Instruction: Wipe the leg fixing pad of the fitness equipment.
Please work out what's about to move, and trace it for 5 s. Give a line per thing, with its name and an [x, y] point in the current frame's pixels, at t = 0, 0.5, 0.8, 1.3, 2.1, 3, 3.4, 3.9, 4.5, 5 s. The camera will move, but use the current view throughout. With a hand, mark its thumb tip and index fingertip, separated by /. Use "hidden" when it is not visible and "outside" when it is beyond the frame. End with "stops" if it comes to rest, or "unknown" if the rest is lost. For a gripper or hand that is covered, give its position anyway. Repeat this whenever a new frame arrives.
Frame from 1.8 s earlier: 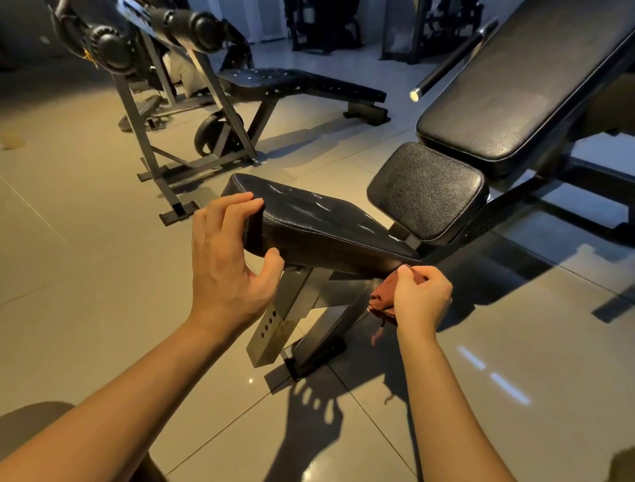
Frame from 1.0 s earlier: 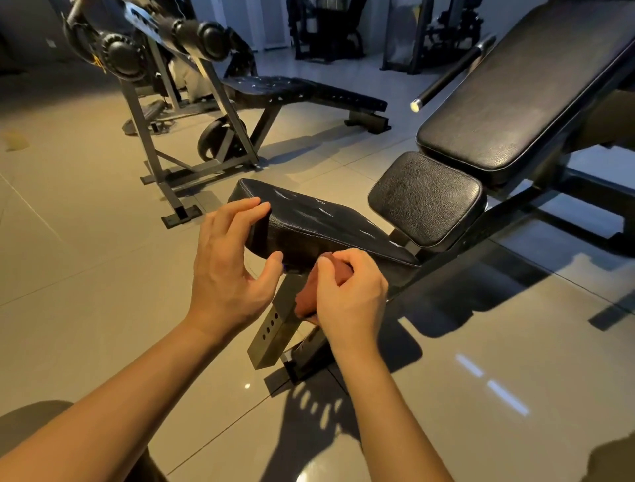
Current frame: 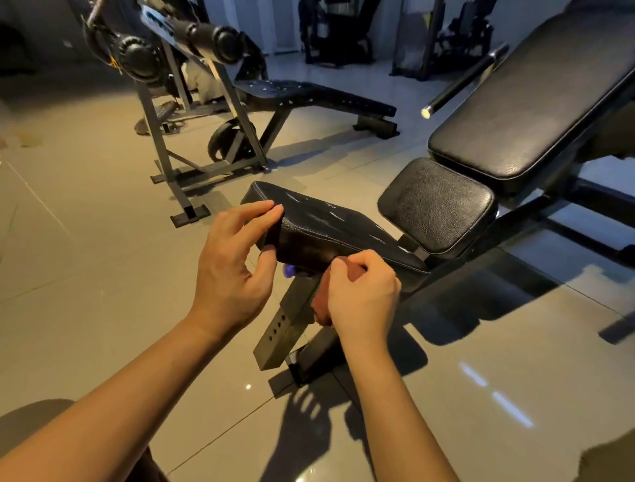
reddish-brown cloth: [325, 291] [297, 265] [313, 269] [419, 301] [315, 267] [253, 208] [261, 204] [221, 259] [238, 227] [234, 198]
left hand: [268, 244]/[274, 205] [260, 246]/[274, 205] [262, 248]/[274, 205] [271, 242]/[274, 209] [256, 241]/[275, 208] [234, 197]/[241, 182] [237, 185]/[260, 186] [213, 226]/[211, 222] [248, 206]/[245, 202] [239, 197]/[241, 189]
right hand: [337, 254]/[338, 262] [292, 247]/[292, 254] [305, 251]/[307, 258] [436, 289]/[443, 291] [327, 245]/[363, 239] [300, 183]/[310, 179] [272, 213]/[285, 230] [276, 231]/[278, 179] [260, 247]/[262, 196] [259, 246]/[262, 195]

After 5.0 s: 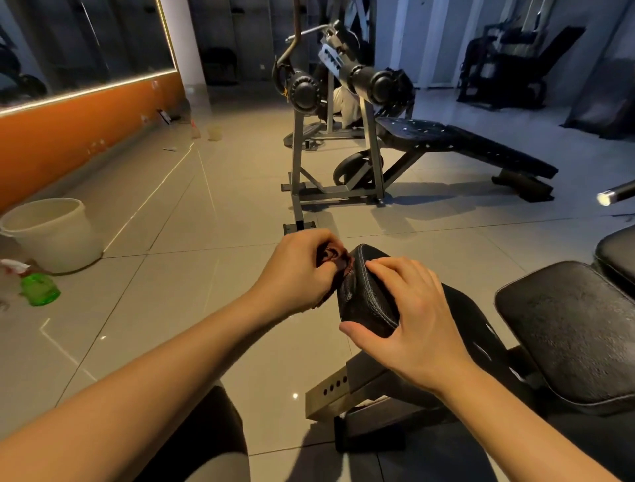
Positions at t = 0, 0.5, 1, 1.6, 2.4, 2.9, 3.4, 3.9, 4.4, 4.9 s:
reddish-brown cloth: [334, 258] [330, 262] [327, 289] [334, 283] [335, 299] [330, 278] [332, 286] [333, 295] [334, 292] [338, 291]
left hand: [339, 258]/[344, 252] [342, 259]/[343, 254] [342, 288]/[348, 282] [346, 283]/[351, 277] [351, 302]/[356, 295] [344, 283]/[348, 277] [343, 288]/[346, 285] [346, 299]/[354, 295] [343, 296]/[348, 290] [351, 295]/[356, 294]
right hand: [341, 321]/[362, 265] [341, 318]/[363, 265] [354, 307]/[364, 266] [364, 303]/[365, 266] stops

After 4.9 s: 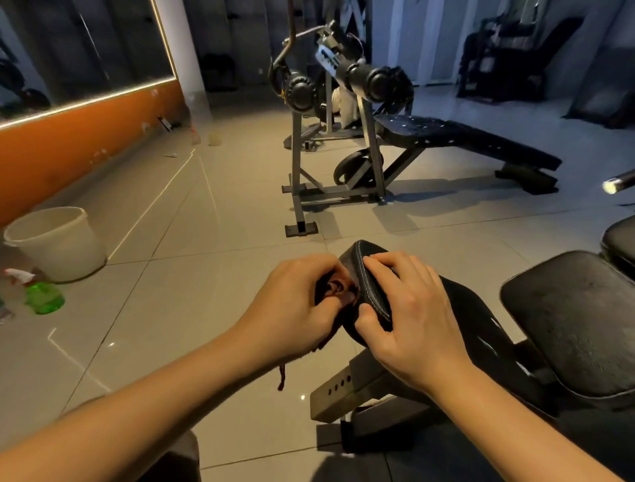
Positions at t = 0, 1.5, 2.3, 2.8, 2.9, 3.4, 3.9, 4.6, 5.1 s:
reddish-brown cloth: [336, 288] [329, 253] [332, 243] [333, 253] [335, 274] [333, 267] [326, 277] [344, 234] [332, 316]
left hand: [349, 292]/[354, 290] [338, 252]/[340, 249] [343, 240]/[343, 238] [354, 254]/[356, 249] [355, 275]/[359, 268] [350, 266]/[351, 262] [348, 247]/[340, 249] [350, 233]/[344, 222] [336, 309]/[349, 295]
right hand: [359, 300]/[364, 263] [360, 301]/[364, 263] [359, 300]/[362, 262] [362, 300]/[363, 263] [362, 299]/[363, 264] [361, 299]/[364, 263] [363, 300]/[364, 261] [364, 302]/[367, 263] [388, 290]/[374, 265]

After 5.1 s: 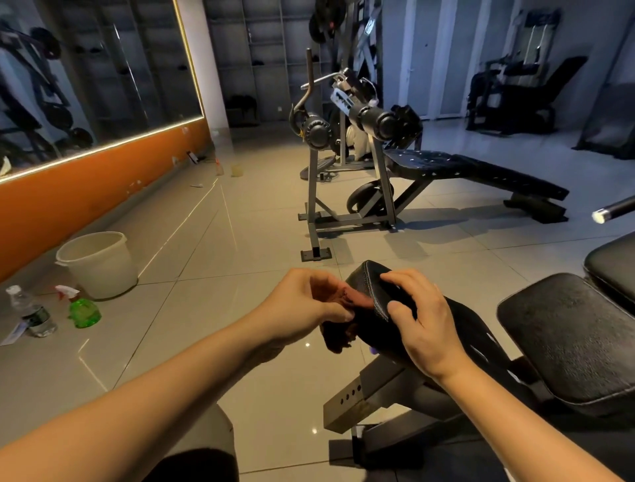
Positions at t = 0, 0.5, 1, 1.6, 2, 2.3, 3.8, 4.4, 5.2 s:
reddish-brown cloth: [343, 316] [385, 277] [435, 285] [425, 280] [405, 297] [410, 273] [389, 264] [384, 282] [408, 294]
left hand: [347, 311]/[357, 300] [374, 253]/[382, 244] [417, 271]/[414, 263] [379, 313]/[356, 257] [382, 330]/[381, 260] [398, 330]/[379, 260] [392, 330]/[368, 273] [385, 332]/[377, 278] [397, 331]/[368, 277]
right hand: [388, 298]/[378, 279] [369, 299]/[384, 260] [438, 264]/[420, 251] [409, 267]/[412, 265] [391, 300]/[387, 295] [400, 276]/[399, 275] [381, 266]/[380, 263] [377, 288]/[374, 284] [401, 298]/[400, 296]

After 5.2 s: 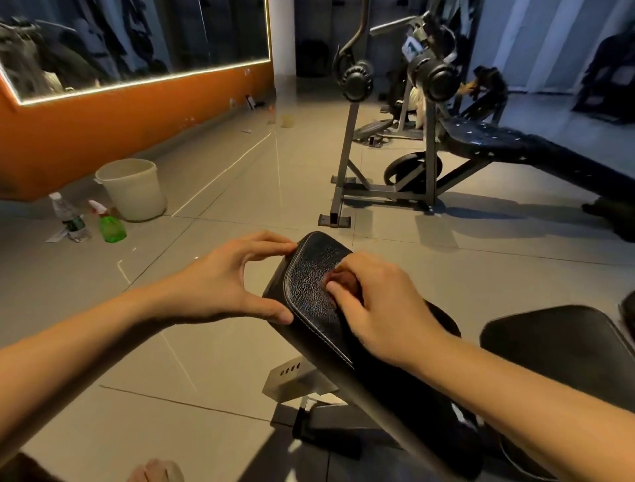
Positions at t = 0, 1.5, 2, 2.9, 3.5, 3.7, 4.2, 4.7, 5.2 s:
reddish-brown cloth: [341, 281] [370, 297] [381, 294] [340, 246] [338, 299] [348, 246] [346, 239] [387, 271] [397, 291]
left hand: [293, 320]/[303, 250] [320, 338]/[310, 245] stops
right hand: [329, 283]/[334, 281] [362, 289]/[367, 290] [372, 288]/[376, 290] [341, 247]/[341, 244] [335, 306]/[331, 296] [347, 245]/[350, 246] [347, 239]/[350, 239] [381, 271]/[385, 274] [388, 295]/[391, 295]

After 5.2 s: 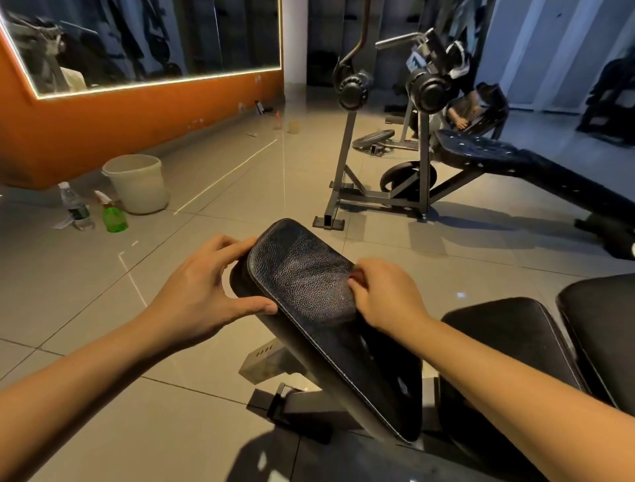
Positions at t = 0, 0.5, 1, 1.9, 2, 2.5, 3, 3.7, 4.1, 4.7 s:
reddish-brown cloth: [357, 276] [319, 290] [296, 298] [318, 270] [286, 283] [285, 268] [325, 271] [357, 275] [379, 275] [341, 263]
right hand: [348, 279]/[352, 280] [308, 292]/[311, 292] [289, 299]/[292, 295] [306, 271]/[311, 275] [276, 282]/[282, 278] [276, 263]/[280, 256] [316, 268]/[321, 267] [350, 275]/[356, 281] [379, 272]/[381, 278] [338, 263]/[341, 267]

